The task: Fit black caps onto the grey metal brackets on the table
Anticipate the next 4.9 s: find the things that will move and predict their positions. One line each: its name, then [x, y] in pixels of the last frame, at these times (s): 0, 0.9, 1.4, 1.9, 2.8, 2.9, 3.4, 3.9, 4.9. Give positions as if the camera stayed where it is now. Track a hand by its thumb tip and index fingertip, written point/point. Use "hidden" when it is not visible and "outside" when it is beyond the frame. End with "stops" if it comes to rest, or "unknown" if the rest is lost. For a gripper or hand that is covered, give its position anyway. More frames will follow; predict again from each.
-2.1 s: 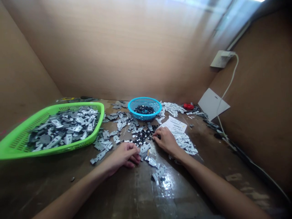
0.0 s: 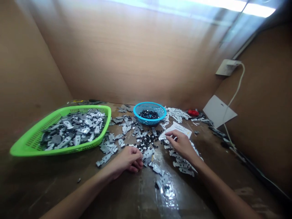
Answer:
white slotted plate: hidden [167, 127] [171, 133] [155, 149] [151, 154] [151, 154] [150, 154] stops
right hand: [169, 137]/[166, 136] [173, 134]/[169, 125] [171, 136]/[168, 133] [162, 145]/[160, 145] [157, 149]/[156, 149] [157, 149]/[156, 149] [157, 149]/[156, 149] [157, 149]/[155, 151] [156, 150]/[157, 157]

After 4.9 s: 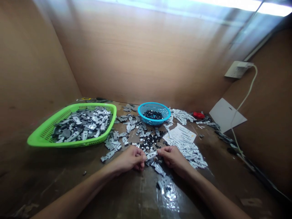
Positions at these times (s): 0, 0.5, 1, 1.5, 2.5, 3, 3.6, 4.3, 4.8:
grey metal bracket: [151, 156] [152, 155] [151, 157] [152, 155] [140, 146] hidden hidden hidden hidden
white slotted plate: [152, 155] [152, 153] [151, 155] [152, 154] [141, 145] hidden hidden hidden hidden
grey metal bracket: hidden hidden hidden hidden hidden hidden [131, 123] [148, 143] [148, 141]
left hand: [149, 157]/[146, 163] [148, 154]/[146, 158] [151, 156]/[151, 159] [151, 154]/[151, 157] [143, 145]/[143, 145] [123, 131]/[125, 128] [133, 128]/[133, 128] [146, 141]/[146, 146] [146, 141]/[143, 145]
right hand: [159, 150]/[159, 157] [159, 151]/[159, 156] [155, 154]/[153, 158] [156, 150]/[153, 155] [157, 153]/[155, 144] [165, 150]/[162, 139] [171, 139]/[166, 136] [162, 140]/[159, 139] [162, 139]/[161, 139]

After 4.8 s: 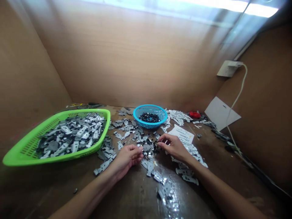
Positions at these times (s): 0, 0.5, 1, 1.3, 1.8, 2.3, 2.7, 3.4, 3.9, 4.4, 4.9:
grey metal bracket: [146, 148] [147, 150] [146, 150] [146, 149] [146, 149] [147, 149] [148, 149] [147, 146] [148, 148] [149, 157] [147, 156]
small black cap: [156, 144] [151, 149] [150, 149] [150, 147] [150, 148] hidden hidden hidden hidden hidden hidden
left hand: [143, 148]/[141, 152] [145, 149]/[141, 154] [144, 148]/[141, 153] [144, 148]/[141, 154] [143, 147]/[141, 154] [143, 148]/[141, 154] [145, 149]/[142, 154] [143, 147]/[141, 152] [144, 148]/[143, 153] [147, 155]/[145, 162] [146, 155]/[146, 161]
right hand: [160, 144]/[159, 143] [155, 150]/[154, 149] [153, 153]/[153, 150] [154, 152]/[152, 146] [155, 151]/[152, 150] [157, 144]/[155, 145] [156, 146]/[156, 150] [163, 145]/[161, 145] [163, 140]/[161, 140] [154, 153]/[152, 151] [149, 160]/[148, 157]

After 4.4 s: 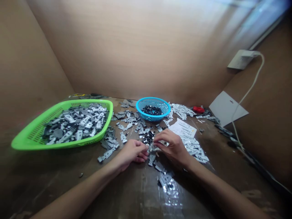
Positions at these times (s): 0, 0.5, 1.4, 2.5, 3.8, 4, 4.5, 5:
white slotted plate: hidden hidden [170, 132] [157, 142] [153, 143] [153, 143] [153, 144] [152, 146]
right hand: [156, 144]/[155, 142] [151, 150]/[150, 148] [172, 129]/[172, 128] [165, 137]/[164, 137] [159, 140]/[159, 140] [159, 140]/[159, 139] [160, 143]/[158, 146] [159, 144]/[157, 149]

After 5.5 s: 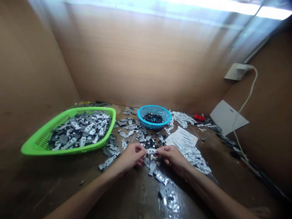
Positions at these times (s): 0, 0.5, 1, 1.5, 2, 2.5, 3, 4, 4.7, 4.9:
grey metal bracket: [152, 152] [149, 156] [149, 157] [149, 156] [150, 150] [152, 150] [150, 155] hidden hidden hidden
white slotted plate: [152, 151] [148, 155] [148, 156] [149, 154] [150, 149] [152, 148] [149, 154] hidden hidden hidden
left hand: [148, 150]/[146, 152] [154, 156]/[153, 158] [154, 157]/[153, 158] [154, 154]/[154, 157] [152, 151]/[152, 151] [151, 151]/[152, 150] [154, 154]/[153, 155] [105, 143]/[112, 134] [119, 139]/[122, 139] [118, 139]/[122, 140]
right hand: [158, 149]/[156, 155] [156, 154]/[157, 160] [154, 152]/[152, 155] [156, 149]/[154, 154] [153, 154]/[152, 154] [155, 151]/[153, 154] [156, 152]/[157, 156] [169, 143]/[167, 135] [170, 144]/[166, 135] [169, 145]/[165, 136]

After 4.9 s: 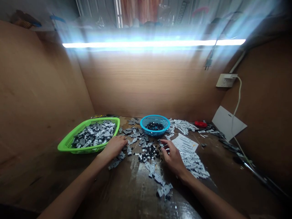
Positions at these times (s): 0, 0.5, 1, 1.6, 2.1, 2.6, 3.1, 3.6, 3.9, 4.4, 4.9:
grey metal bracket: hidden [126, 141] [150, 153] [151, 163] [147, 151] [150, 155] [152, 160] [152, 159] stops
small black cap: hidden hidden hidden hidden hidden hidden [160, 151] [155, 158] [154, 156] hidden hidden
left hand: [123, 145]/[127, 146] [122, 145]/[125, 147] [147, 153]/[150, 153] [149, 164]/[147, 169] [148, 154]/[145, 161] [150, 157]/[150, 165] [151, 161]/[150, 172] [151, 159]/[150, 170] [150, 158]/[150, 168] [151, 157]/[149, 167] [149, 158]/[147, 163]
right hand: [165, 149]/[161, 141] [165, 149]/[161, 142] [156, 157]/[153, 154] [157, 157]/[154, 155] [160, 157]/[158, 156] [159, 157]/[159, 157] [162, 152]/[161, 152] [157, 158]/[157, 158] [157, 158]/[156, 157] [159, 155]/[160, 159] [165, 148]/[164, 150]

